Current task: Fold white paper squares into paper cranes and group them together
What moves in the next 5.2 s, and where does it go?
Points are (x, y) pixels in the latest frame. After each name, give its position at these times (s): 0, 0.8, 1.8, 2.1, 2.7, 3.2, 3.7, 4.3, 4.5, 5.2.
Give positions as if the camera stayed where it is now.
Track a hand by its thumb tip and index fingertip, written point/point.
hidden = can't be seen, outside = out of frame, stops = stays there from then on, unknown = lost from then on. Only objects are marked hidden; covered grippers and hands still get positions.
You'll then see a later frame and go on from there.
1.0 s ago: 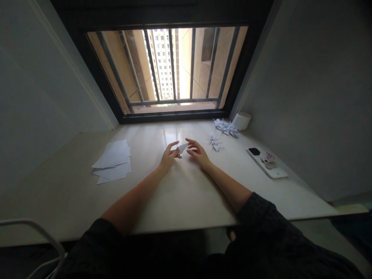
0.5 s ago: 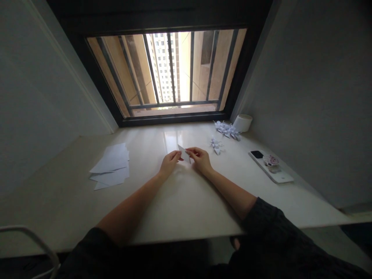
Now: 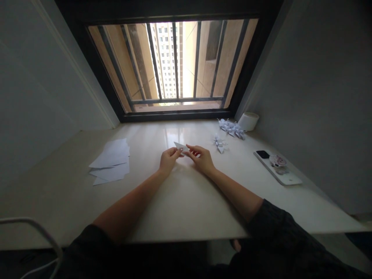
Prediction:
left hand: (183, 149)/(185, 151) (184, 149)/(184, 151) (180, 146)/(180, 141) (184, 151)/(180, 140) (184, 151)/(181, 141) (186, 152)/(184, 146) (191, 157)/(188, 152) (190, 156)/(188, 149) (190, 156)/(187, 149) (187, 153)/(185, 147)
right hand: (186, 153)/(186, 146) (190, 149)/(188, 147) (188, 151)/(187, 150) (185, 154)/(185, 155) (187, 153)/(187, 153) (190, 153)/(187, 146) (191, 154)/(186, 151) (194, 151)/(192, 149) (194, 150)/(197, 150) (197, 145)/(193, 138)

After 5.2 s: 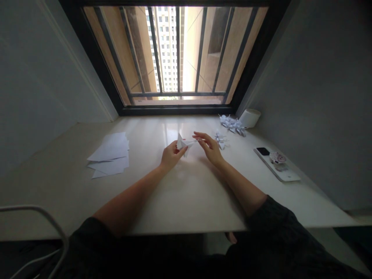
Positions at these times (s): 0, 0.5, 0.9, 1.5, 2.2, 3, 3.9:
left hand: (187, 148)/(186, 142) (187, 148)/(182, 136) (187, 150)/(184, 137) (187, 149)/(186, 141) (180, 144)/(183, 139) (183, 148)/(185, 138) (185, 151)/(191, 140)
right hand: (198, 140)/(194, 133) (191, 149)/(191, 141) (191, 149)/(190, 143) (191, 148)/(191, 145) (194, 144)/(190, 138) (188, 150)/(187, 142) (191, 146)/(190, 142)

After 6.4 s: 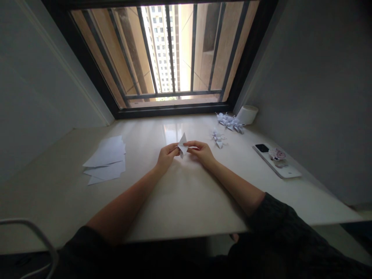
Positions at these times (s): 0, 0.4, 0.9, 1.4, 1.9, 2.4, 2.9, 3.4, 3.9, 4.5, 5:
partly folded white paper crane: (183, 145) (183, 145) (183, 147) (184, 147) (185, 148) (183, 146) (186, 150) (188, 152) stops
left hand: (182, 149)/(184, 145) (183, 149)/(181, 138) (180, 147)/(180, 144) (184, 149)/(182, 143) (184, 148)/(184, 149) (185, 148)/(186, 152) (188, 152)/(186, 158) (190, 155)/(186, 162) stops
right hand: (186, 150)/(184, 145) (186, 149)/(185, 146) (186, 148)/(185, 144) (187, 147)/(187, 144) (187, 147)/(187, 144) (187, 146)/(185, 141) (187, 146)/(187, 148) (188, 145)/(187, 146) (194, 140)/(192, 147) (184, 151)/(185, 153) (191, 142)/(188, 151)

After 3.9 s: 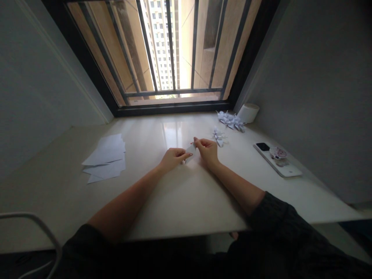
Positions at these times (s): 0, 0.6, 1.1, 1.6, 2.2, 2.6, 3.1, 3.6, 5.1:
partly folded white paper crane: (190, 150) (188, 148) (189, 150) (191, 148) (194, 146) (196, 144) (188, 150) (189, 150) (182, 143)
left hand: (191, 154)/(186, 162) (189, 152)/(184, 159) (191, 153)/(183, 162) (192, 154)/(189, 160) (193, 154)/(191, 159) (191, 153)/(189, 161) (190, 153)/(186, 160) (190, 152)/(185, 159) (182, 143)/(183, 148)
right hand: (194, 139)/(192, 145) (184, 150)/(185, 151) (191, 140)/(188, 149) (194, 138)/(190, 145) (200, 134)/(193, 141) (204, 132)/(197, 138) (187, 143)/(185, 147) (190, 141)/(193, 150) (184, 148)/(186, 149)

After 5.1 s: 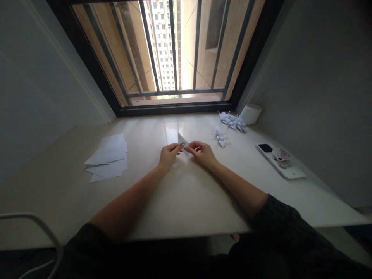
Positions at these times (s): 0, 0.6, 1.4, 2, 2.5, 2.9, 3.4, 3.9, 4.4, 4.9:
partly folded white paper crane: (184, 143) (184, 143) (191, 141) stops
left hand: (184, 144)/(185, 148) (185, 144)/(186, 150) (184, 144)/(185, 147) (184, 145)/(182, 138) (187, 148)/(188, 145) (186, 147)/(185, 144) (185, 147)/(184, 143) (184, 146)/(183, 141) stops
right hand: (186, 148)/(188, 149) (188, 148)/(187, 142) (190, 147)/(189, 139) (190, 146)/(189, 143) (190, 146)/(189, 145) (189, 147)/(188, 143) (189, 146)/(189, 141) stops

